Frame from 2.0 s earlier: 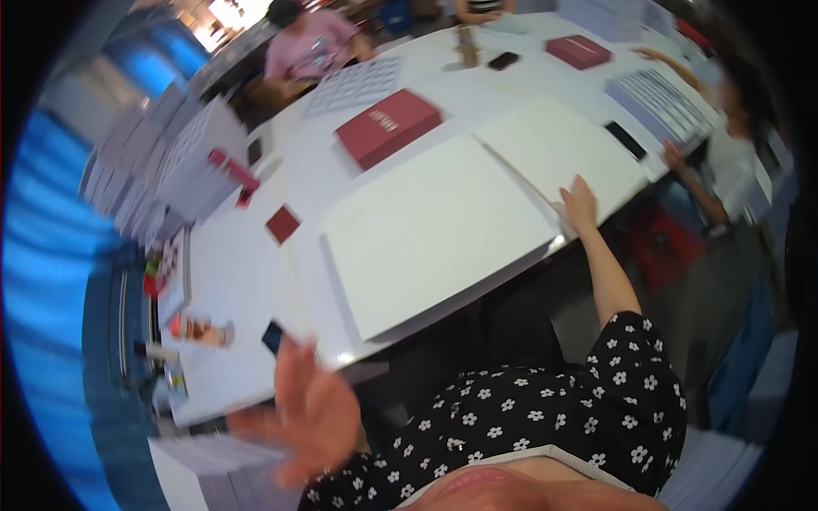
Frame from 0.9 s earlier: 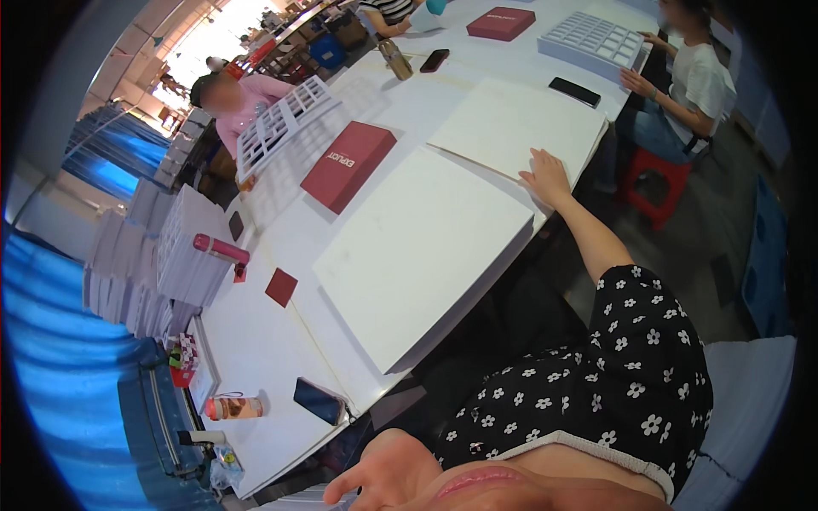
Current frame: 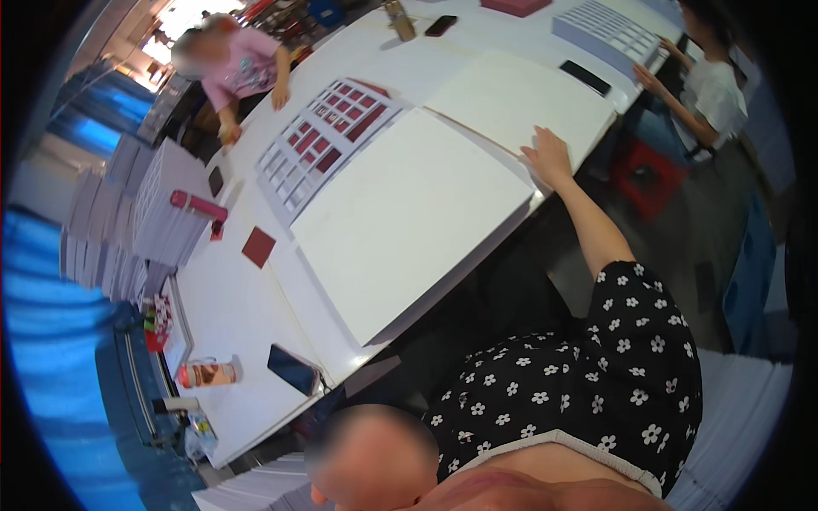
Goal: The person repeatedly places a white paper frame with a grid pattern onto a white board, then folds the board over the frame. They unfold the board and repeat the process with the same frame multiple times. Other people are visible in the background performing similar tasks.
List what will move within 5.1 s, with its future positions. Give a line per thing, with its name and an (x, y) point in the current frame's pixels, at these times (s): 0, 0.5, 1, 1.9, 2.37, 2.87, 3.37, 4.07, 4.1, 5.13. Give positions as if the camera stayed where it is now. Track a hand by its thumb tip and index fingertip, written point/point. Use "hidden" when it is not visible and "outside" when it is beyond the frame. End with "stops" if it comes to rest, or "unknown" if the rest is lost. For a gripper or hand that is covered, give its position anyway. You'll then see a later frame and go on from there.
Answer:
white grid frame: (325, 144) (325, 144) (327, 142) (306, 154) (388, 234) (401, 223) (401, 227) (394, 212) stops
white board sheet: (521, 109) (521, 109) (521, 109) (521, 109) (521, 109) (521, 109) (521, 109) (521, 109) (520, 105) (523, 84)
left hand: outside outside (310, 435)/(291, 404) (330, 415)/(321, 386) (341, 368)/(333, 349) (374, 346)/(342, 341) (359, 347)/(340, 341) (327, 357)/(316, 347) (326, 357)/(316, 347) (312, 352)/(308, 339)
right hand: (524, 148)/(537, 127) (488, 99)/(494, 84) (393, 151)/(351, 129) (425, 163)/(377, 133) (481, 256)/(437, 225) (507, 206)/(512, 159) (513, 220)/(516, 189) (549, 187)/(560, 176) (552, 186)/(561, 178) (586, 126)/(579, 123)

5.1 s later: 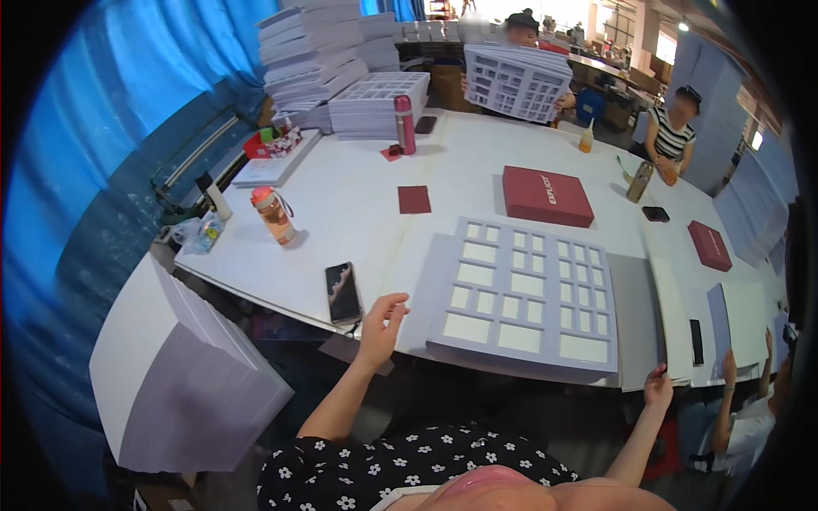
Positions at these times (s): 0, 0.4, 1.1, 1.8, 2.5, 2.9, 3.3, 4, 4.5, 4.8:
white board sheet: (667, 307) (630, 202) (549, 271) (549, 287) (540, 288) (536, 290) (527, 290) (525, 298) stops
left hand: (401, 307)/(405, 297) (400, 275)/(421, 274) (422, 283)/(418, 261) (432, 283)/(431, 261) (435, 284)/(431, 262) (438, 286)/(432, 263) (441, 288)/(436, 267) (444, 291)/(441, 271) stops
right hand: (665, 369)/(664, 363) (653, 321)/(650, 321) (618, 321)/(623, 312) (604, 352)/(606, 336) (602, 355)/(610, 337) (564, 384)/(579, 352) (561, 383)/(576, 352) (529, 381)/(537, 348) unknown

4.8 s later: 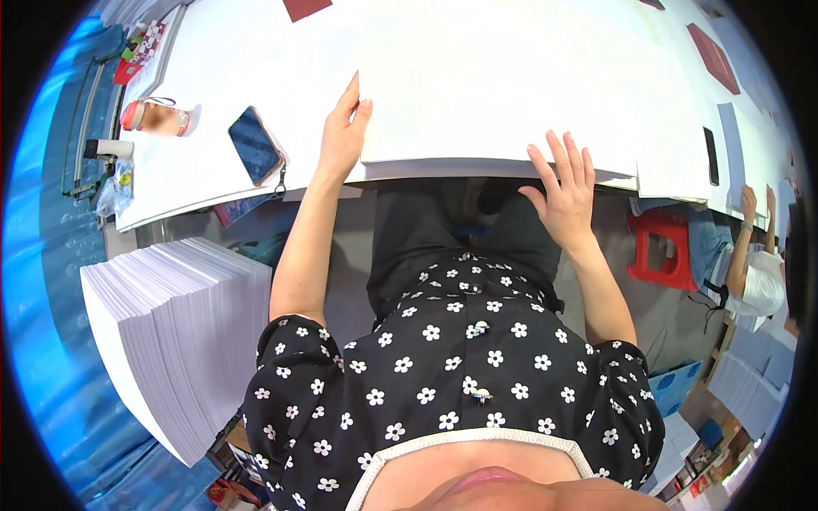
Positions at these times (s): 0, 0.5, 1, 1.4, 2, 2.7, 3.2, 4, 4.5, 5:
left hand: (369, 100)/(362, 76) (362, 104)/(351, 78) (367, 165)/(369, 149) (363, 162)/(369, 151) (362, 164)/(373, 145) (427, 177)/(415, 133) (424, 173)/(415, 133) (426, 177)/(415, 137) (435, 180)/(418, 135) (364, 147)/(351, 122)
right hand: (527, 188)/(531, 147) (485, 157)/(472, 140) (489, 156)/(473, 142) (487, 158)/(472, 144) (480, 156)/(474, 142) (473, 172)/(488, 137) (574, 173)/(610, 153) (554, 20)/(571, 12) (370, 25)/outside (436, 250)/(394, 193)

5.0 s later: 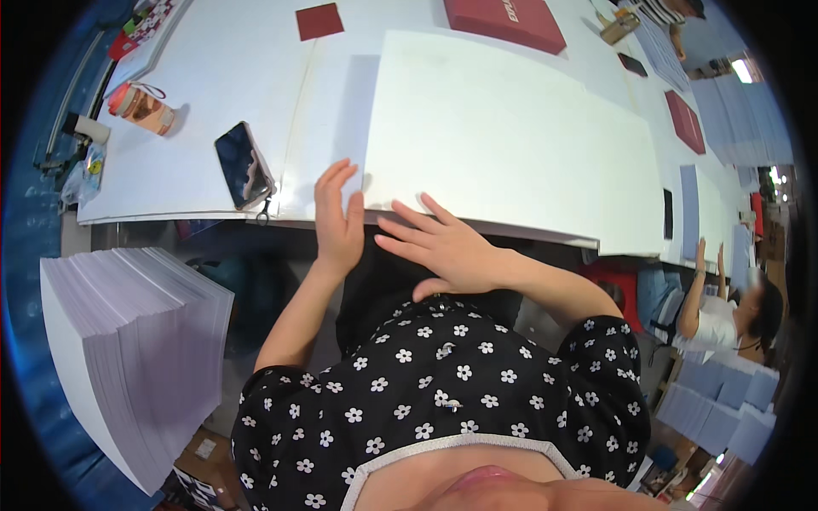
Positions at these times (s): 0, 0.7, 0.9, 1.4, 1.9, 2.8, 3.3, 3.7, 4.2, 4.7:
white grid frame: hidden hidden hidden (521, 202) (559, 59) (605, 97) (602, 101) (594, 88) (574, 95) (570, 94)
white board sheet: (486, 134) (487, 137) (485, 138) (507, 128) (518, 36) (541, 68) (539, 71) (534, 55) (527, 63) (522, 66)
left hand: (361, 192)/(351, 166) (374, 223)/(374, 195) (372, 212)/(375, 190) (347, 161)/(356, 146) outside outside outside outside outside outside
right hand: (415, 298)/(383, 242) (560, 226)/(585, 192) (563, 230)/(589, 198) (640, 225)/(656, 215) (708, 79)/(706, 71) outside outside outside (712, 105)/(717, 103) (727, 123)/(727, 117)

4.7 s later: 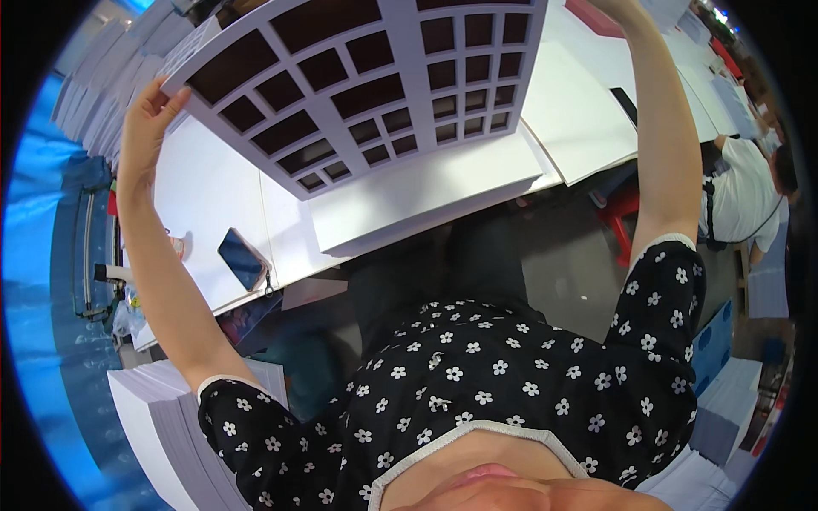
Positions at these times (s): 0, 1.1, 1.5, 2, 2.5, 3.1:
white board sheet: (373, 83) (411, 152) (410, 159) (410, 155) (411, 155) (401, 154)
left hand: (185, 89)/(184, 88) (303, 244)/(306, 220) (314, 255)/(305, 240) (334, 250)/(312, 236) (333, 248)/(316, 230) (329, 253)/(328, 228)
right hand: outside (534, 170)/(536, 150) (535, 176)/(543, 153) (539, 178)/(546, 165) (540, 178)/(550, 162) (463, 203)/(447, 188)

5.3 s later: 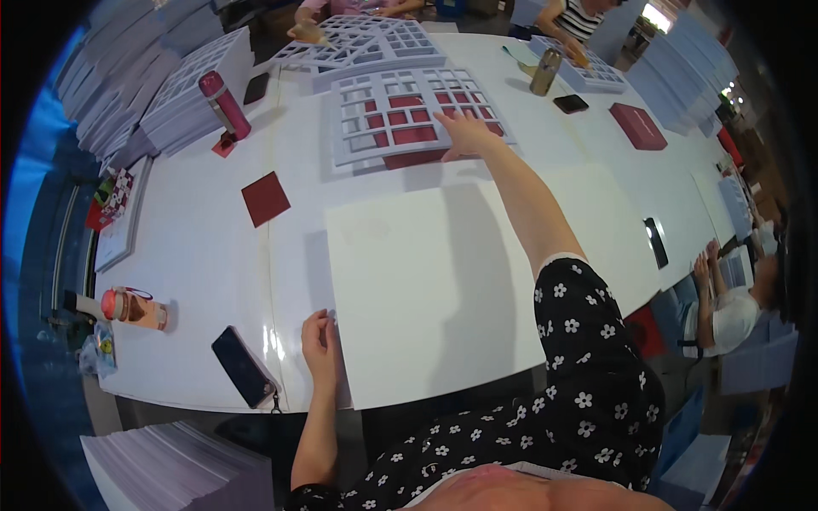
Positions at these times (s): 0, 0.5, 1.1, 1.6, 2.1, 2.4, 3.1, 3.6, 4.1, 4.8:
white grid frame: (415, 112) (420, 119) (462, 301) (459, 289) (465, 292) (465, 290) (462, 284) (462, 284) (462, 284) hidden
white board sheet: (603, 234) (603, 234) (603, 234) (603, 234) (603, 234) (603, 234) (599, 244) (607, 229) (600, 244) (468, 249)
left hand: (331, 324)/(331, 323) (336, 324)/(334, 319) (338, 312)/(335, 310) (309, 336)/(312, 322) (353, 391)/(329, 371) (350, 390)/(327, 369) (312, 394)/(301, 373) (322, 393)/(323, 387) (333, 409)/(348, 413) (248, 359)/(307, 335)
right hand: (449, 161)/(437, 113) (446, 161)/(435, 118) (534, 381)/(526, 329) (501, 370)/(506, 314) (563, 344)/(585, 314) (562, 347)/(580, 320) (597, 313)/(603, 307) (622, 306)/(621, 304) (616, 325)/(613, 319) (612, 313)/(603, 292)

